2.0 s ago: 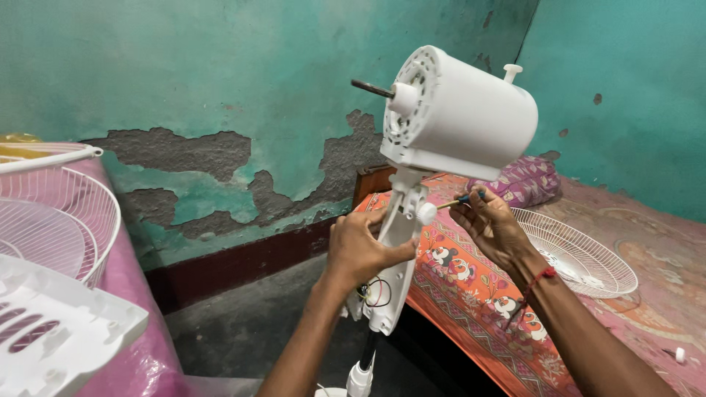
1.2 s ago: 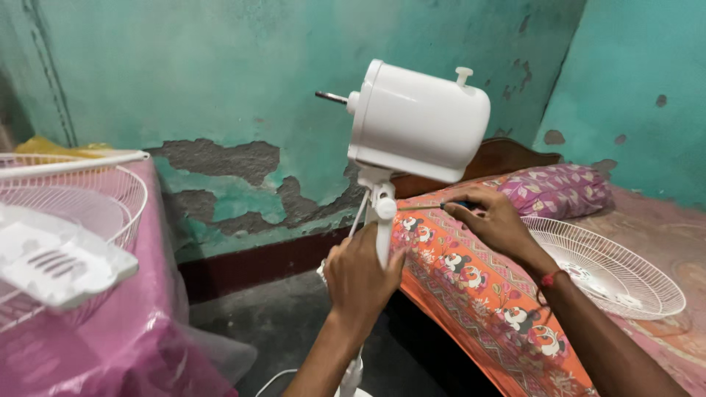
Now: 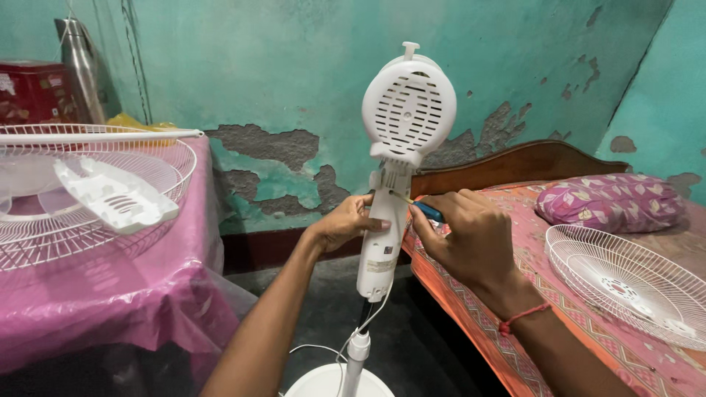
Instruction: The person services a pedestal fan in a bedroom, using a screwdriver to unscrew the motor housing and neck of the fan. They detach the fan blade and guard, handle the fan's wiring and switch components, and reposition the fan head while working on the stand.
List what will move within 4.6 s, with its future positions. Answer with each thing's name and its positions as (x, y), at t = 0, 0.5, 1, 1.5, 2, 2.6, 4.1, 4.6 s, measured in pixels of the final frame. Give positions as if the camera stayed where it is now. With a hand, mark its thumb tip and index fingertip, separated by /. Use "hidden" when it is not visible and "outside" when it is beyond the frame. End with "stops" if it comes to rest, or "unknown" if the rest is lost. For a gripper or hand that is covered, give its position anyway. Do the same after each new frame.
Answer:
blue-handled screwdriver: (417, 205) (436, 234) (446, 230) (442, 227) (437, 224) (430, 218) (428, 207) (423, 205)
left hand: (389, 228)/(394, 206) (401, 208)/(385, 189) (402, 210)/(383, 188) (400, 210)/(381, 185) (401, 210)/(381, 184) (399, 210)/(382, 185) (402, 194)/(404, 205) (403, 194)/(416, 194)
right hand: (416, 212)/(426, 202) (437, 244)/(448, 239) (445, 238)/(453, 231) (441, 232)/(449, 230) (434, 230)/(443, 228) (426, 224)/(436, 223) (432, 222)/(430, 207) (435, 218)/(454, 218)

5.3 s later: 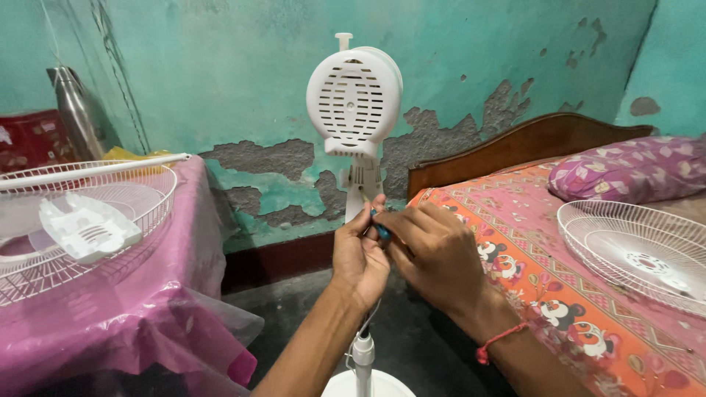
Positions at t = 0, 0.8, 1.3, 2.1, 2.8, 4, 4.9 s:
blue-handled screwdriver: (378, 226) (404, 213) (434, 217) (452, 204) (424, 192) (408, 195) (391, 207)
left hand: (365, 204)/(378, 197) (365, 207)/(341, 184) (377, 201)/(363, 188) (378, 202)/(361, 185) (377, 202)/(360, 185) (376, 203)/(358, 184) (373, 209)/(354, 190)
right hand: (387, 238)/(383, 218) (384, 203)/(420, 225) (446, 205)/(474, 232) (478, 190)/(488, 207) (441, 188)/(451, 185) (404, 202)/(421, 194) (386, 212)/(421, 225)

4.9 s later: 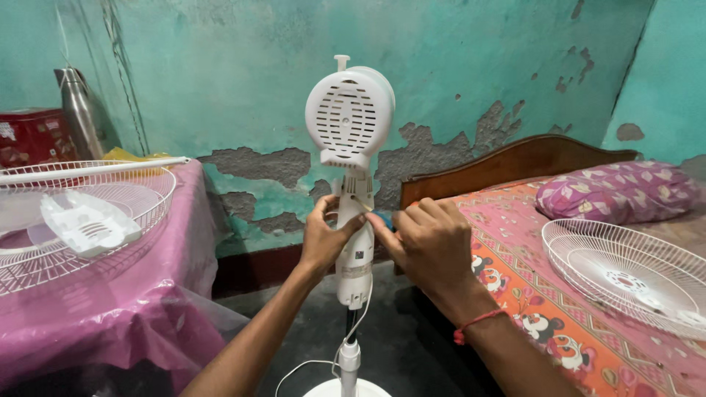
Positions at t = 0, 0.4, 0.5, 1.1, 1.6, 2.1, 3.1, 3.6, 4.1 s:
blue-handled screwdriver: (378, 217) (456, 255) (456, 287) (429, 239) (430, 280) (416, 292) (388, 281) (395, 271) (414, 248)
left hand: (363, 218)/(347, 199) (358, 225)/(354, 213) (359, 224)/(355, 213) (356, 224)/(355, 213) (352, 220)/(352, 208) (349, 219)/(352, 208) (349, 221)/(351, 211) (352, 224)/(352, 217) (364, 230)/(341, 222)
right hand: (374, 221)/(405, 235) (486, 272)/(477, 277) (484, 303)/(476, 304) (440, 256)/(439, 260) (431, 284)/(430, 277) (414, 295)/(417, 285) (385, 283)/(390, 279) (385, 268)/(397, 273) (420, 233)/(422, 252)

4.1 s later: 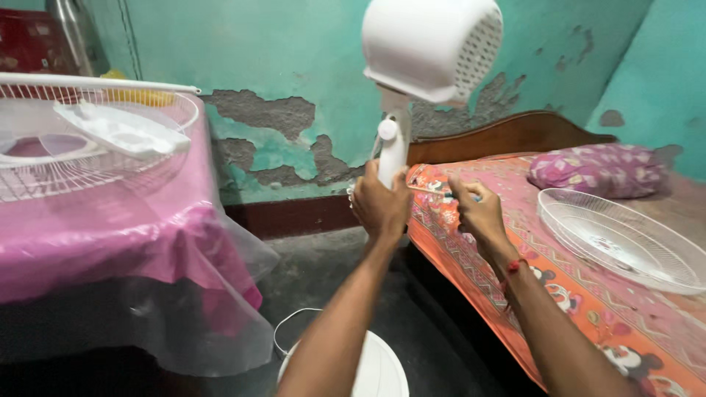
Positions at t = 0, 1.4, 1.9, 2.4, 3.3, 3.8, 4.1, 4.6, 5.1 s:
white pedestal fan: (392, 163) (409, 167) (405, 168) (404, 167) (397, 169) (390, 171) stops
blue-handled screwdriver: (446, 194) (475, 204) (463, 202) (450, 196) (437, 187) (415, 185) (409, 192) (404, 193) (403, 193)
left hand: (406, 170)/(381, 161) (382, 207)/(397, 179) (388, 208)/(383, 181) (393, 205)/(384, 174) (395, 207)/(384, 170) (448, 192)/(450, 176) (443, 203)/(446, 195) (439, 201)/(442, 196) (440, 198)/(441, 185)
right hand: (454, 179)/(452, 198) (493, 195)/(489, 211) (474, 189)/(474, 209) (458, 189)/(457, 181) (453, 176)/(448, 165) (486, 164)/(443, 166) (495, 171)/(456, 174) (482, 162)/(443, 164) (475, 177)/(442, 173)

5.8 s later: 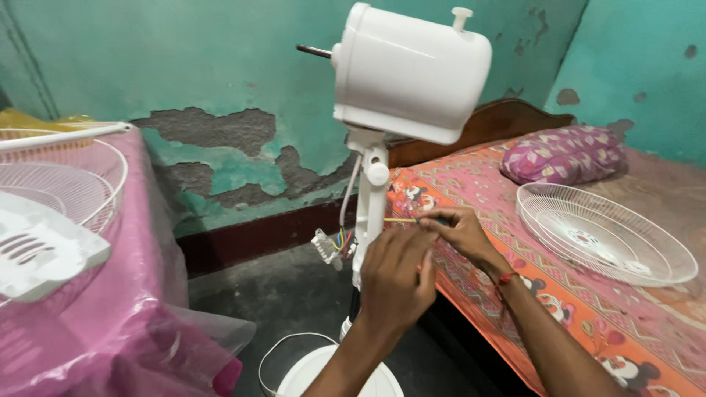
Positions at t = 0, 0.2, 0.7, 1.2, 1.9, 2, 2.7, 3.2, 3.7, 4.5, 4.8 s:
white pedestal fan: (372, 202) (372, 203) (377, 199) (369, 192) (364, 193) stops
blue-handled screwdriver: (420, 221) (414, 219) (408, 217) (411, 221) (399, 222) (400, 223) (417, 224) (445, 245) (429, 266) (406, 253) (396, 244)
left hand: (421, 247)/(422, 226) (376, 242)/(354, 213) (378, 242)/(349, 217) (362, 259)/(336, 232) outside outside (387, 194)/(365, 191) (378, 218)/(392, 189) (376, 216)/(386, 185) (379, 212)/(385, 185) (378, 211)/(383, 186)
right hand: (426, 219)/(421, 217) (416, 215)/(414, 227) (406, 221)/(399, 213) (411, 223)/(410, 216) (399, 225)/(397, 219) (398, 225)/(398, 219) (416, 230)/(418, 223) (442, 247)/(437, 233) (430, 266)/(424, 253) (409, 260)/(406, 250) (403, 253)/(402, 247)

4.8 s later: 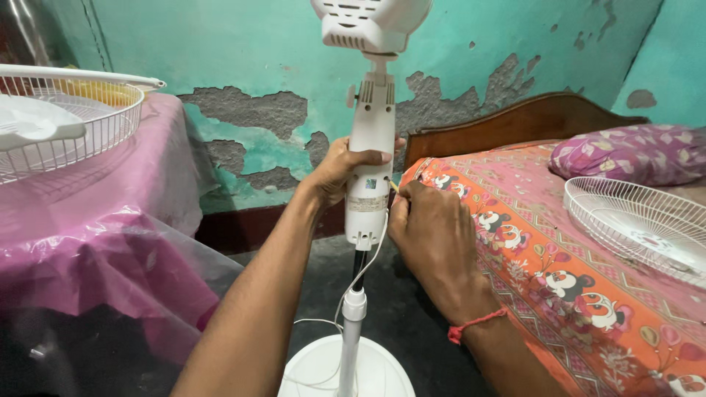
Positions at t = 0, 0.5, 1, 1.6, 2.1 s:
blue-handled screwdriver: (397, 190) (399, 183) (411, 182) (425, 198) (418, 206)
left hand: (384, 159)/(394, 138) (390, 157)/(397, 142) (382, 196)/(388, 199) (405, 177)/(406, 193) (393, 178)/(396, 188)
right hand: (403, 198)/(405, 195) (413, 204)/(410, 200) (419, 184)/(415, 174) (442, 207)/(438, 192) (428, 216)/(435, 196)

